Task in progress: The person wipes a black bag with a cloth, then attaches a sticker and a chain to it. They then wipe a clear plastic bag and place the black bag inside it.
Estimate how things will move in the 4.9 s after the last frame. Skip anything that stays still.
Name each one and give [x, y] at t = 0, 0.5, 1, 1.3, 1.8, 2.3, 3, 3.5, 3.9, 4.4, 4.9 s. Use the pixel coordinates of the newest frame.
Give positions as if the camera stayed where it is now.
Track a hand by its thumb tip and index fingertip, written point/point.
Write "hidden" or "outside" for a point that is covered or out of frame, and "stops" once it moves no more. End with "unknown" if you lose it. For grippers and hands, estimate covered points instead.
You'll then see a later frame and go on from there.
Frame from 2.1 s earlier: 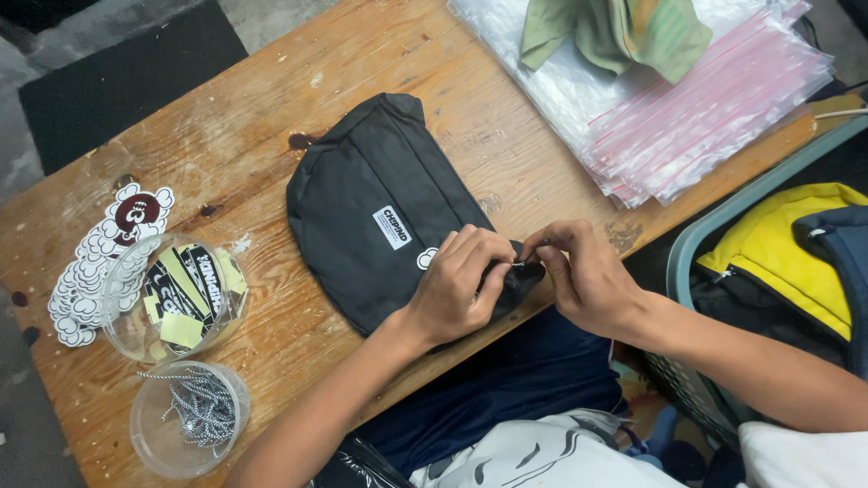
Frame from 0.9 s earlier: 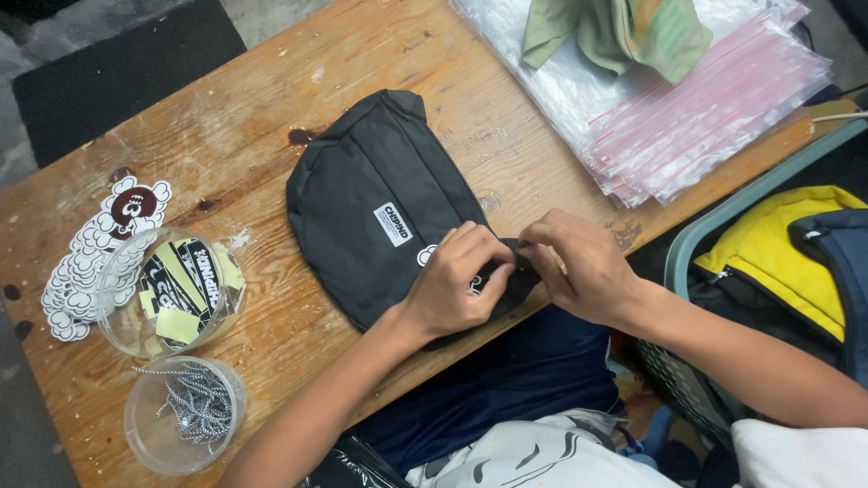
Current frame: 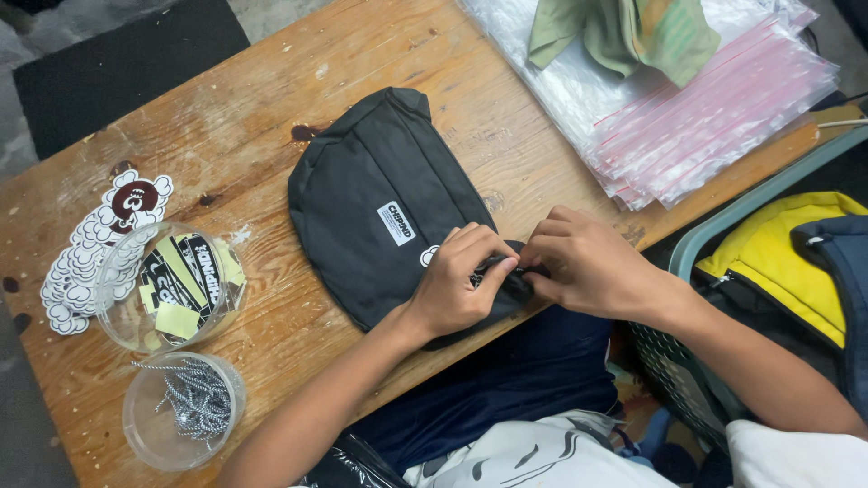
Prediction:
left hand: [515, 258]/[516, 261] [486, 254]/[510, 231] [463, 252]/[487, 208] [461, 252]/[484, 208] [451, 252]/[472, 207] [461, 249]/[483, 215] [500, 264]/[495, 267] [498, 257]/[496, 262] stops
right hand: [528, 277]/[529, 267] [530, 282]/[533, 285] [504, 279]/[507, 281] [497, 290]/[504, 294] [490, 273]/[498, 279] [492, 271]/[500, 278] [511, 253]/[510, 252] [512, 240]/[515, 240] [529, 232]/[524, 234] [510, 242]/[508, 236] [508, 250]/[503, 243]

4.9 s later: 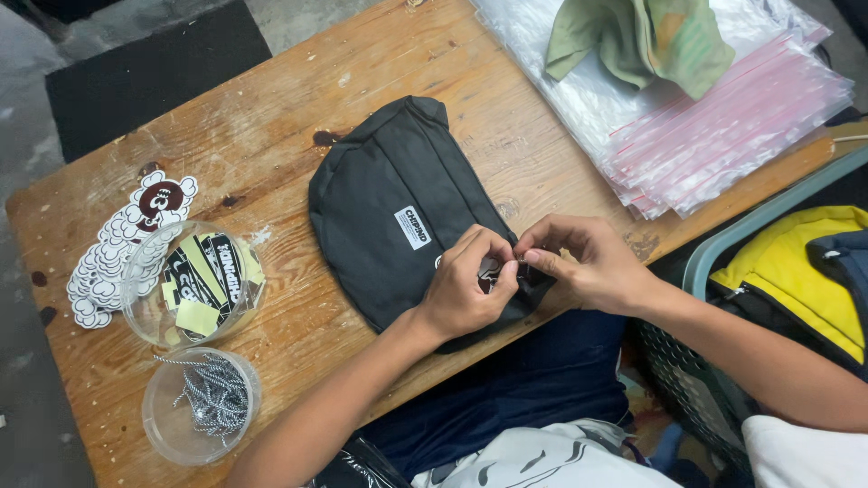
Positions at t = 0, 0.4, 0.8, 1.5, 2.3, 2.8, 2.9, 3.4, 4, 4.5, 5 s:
right hand: [522, 255]/[517, 249] [523, 253]/[514, 244] [522, 255]/[513, 251] [516, 261]/[506, 256] [540, 263]/[547, 261] [521, 263]/[526, 261] [522, 268]/[528, 263] [523, 253]/[526, 249] [518, 272]/[521, 254] [521, 257]/[515, 250] [514, 258]/[505, 253]

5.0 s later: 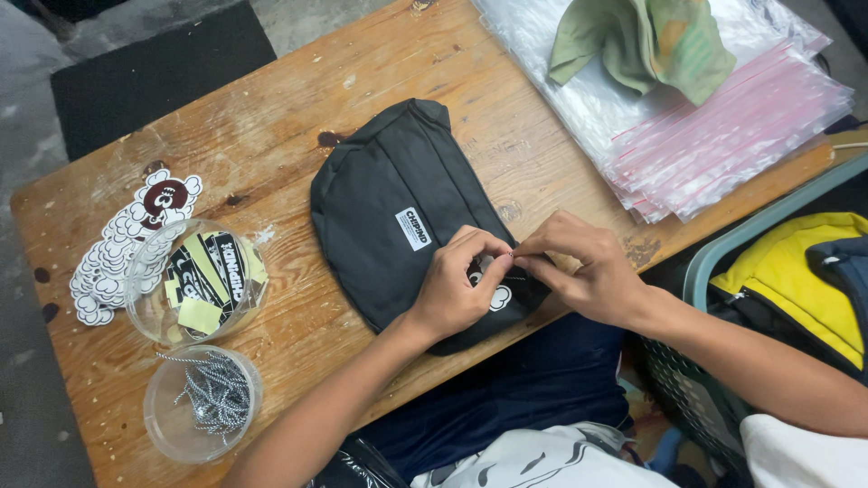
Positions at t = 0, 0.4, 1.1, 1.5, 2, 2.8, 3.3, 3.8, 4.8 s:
right hand: [516, 258]/[507, 253] [524, 262]/[515, 266] [517, 267]/[532, 268] [521, 264]/[526, 262] [520, 265]/[523, 271] [514, 259]/[517, 259] [518, 263]/[521, 268] [516, 265]/[519, 263] [512, 265]/[519, 257]

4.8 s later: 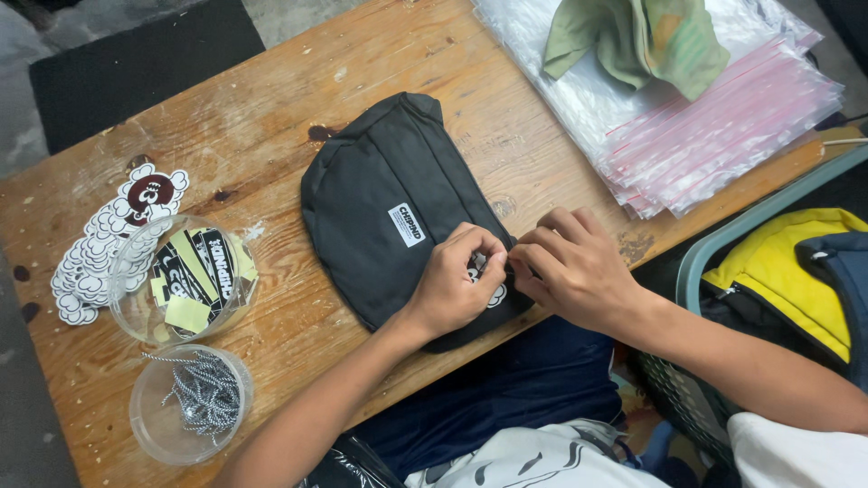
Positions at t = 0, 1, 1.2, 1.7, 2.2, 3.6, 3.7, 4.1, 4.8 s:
black pouch bag with white label: [400, 217] [400, 217] [408, 226] [463, 240] outside [846, 305] stops
bear-and-crossbones tag with ball chain: [477, 274] [470, 289] [470, 289] [414, 306] [859, 280] [795, 316] stops
green cloth: [636, 41] [636, 41] [636, 41] [636, 41] [636, 41] outside outside [611, 64] [369, 172]
clear plastic zip bag: hidden hidden hidden hidden hidden [625, 51] [639, 42] [517, 124] [417, 187]
left hand: [502, 253]/[499, 263] [503, 318]/[496, 304] [517, 379]/[509, 320] [400, 353]/[382, 334] [832, 264]/[859, 247] [609, 117]/[608, 114] [617, 107]/[614, 101] [477, 233]/[484, 221] [353, 261]/[312, 217]
right hand: [508, 262]/[514, 254] [465, 194]/[468, 177] [388, 145]/[360, 100] [548, 172]/[563, 173] outside outside outside [648, 61]/[622, 22] [365, 248]/[352, 221]

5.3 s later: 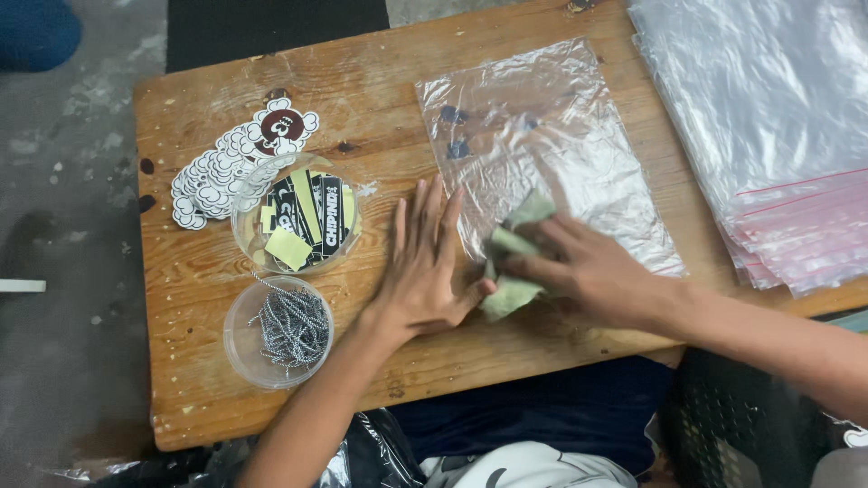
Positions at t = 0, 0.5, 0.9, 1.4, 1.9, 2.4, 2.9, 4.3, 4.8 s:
green cloth: [517, 253] [469, 87] [501, 177] [470, 86] [589, 57] [558, 193] [537, 291] [431, 166] [441, 159]
clear plastic zip bag: [545, 174] [542, 178] [539, 194] [545, 200] [539, 206] [538, 201] [542, 197] [538, 200] [535, 200]
left hand: [500, 293]/[460, 188] [499, 314]/[466, 209] [494, 299]/[457, 245] [494, 299]/[462, 261] [490, 308]/[473, 267] [488, 308]/[469, 267] [488, 309]/[469, 269] [495, 336]/[453, 214] [491, 336]/[456, 222]
right hand: [541, 295]/[504, 267] [431, 93]/[418, 77] [471, 232]/[450, 181] [439, 94]/[445, 82] [581, 55]/[591, 53] [552, 219]/[526, 182] [539, 320]/[511, 279] [447, 185]/[433, 171] [442, 205]/[430, 149]

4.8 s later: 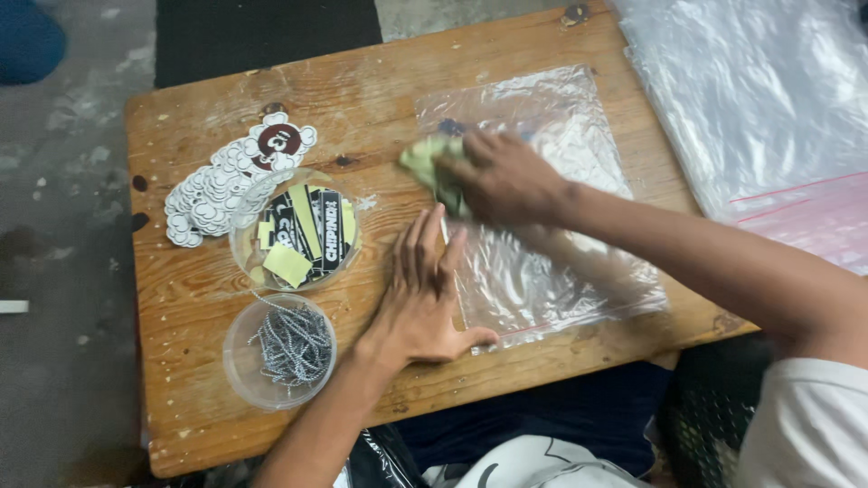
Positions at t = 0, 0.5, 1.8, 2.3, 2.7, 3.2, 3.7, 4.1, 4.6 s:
green cloth: [441, 168] [608, 165] [423, 166] [535, 93] [590, 303] [766, 198] [791, 169] [775, 173] [706, 197]
clear plastic zip bag: [536, 207] [536, 204] [535, 206] [532, 212] [532, 211] [575, 263] [526, 206] [560, 233] [536, 264]
left hand: [495, 343]/[460, 231] [500, 344]/[478, 243] [495, 321]/[460, 225] [469, 294]/[472, 243] [465, 294]/[491, 247] [515, 292]/[521, 304] [431, 159]/[441, 163] [449, 157]/[478, 166] [497, 245]/[497, 209]
right hand: [444, 214]/[430, 158] [617, 198]/[611, 143] [442, 178]/[411, 157] [527, 121]/[535, 84] [606, 334]/[580, 289] [832, 181]/[779, 141] [860, 146]/[815, 118] [838, 145]/[790, 120] [757, 168]/[711, 138]

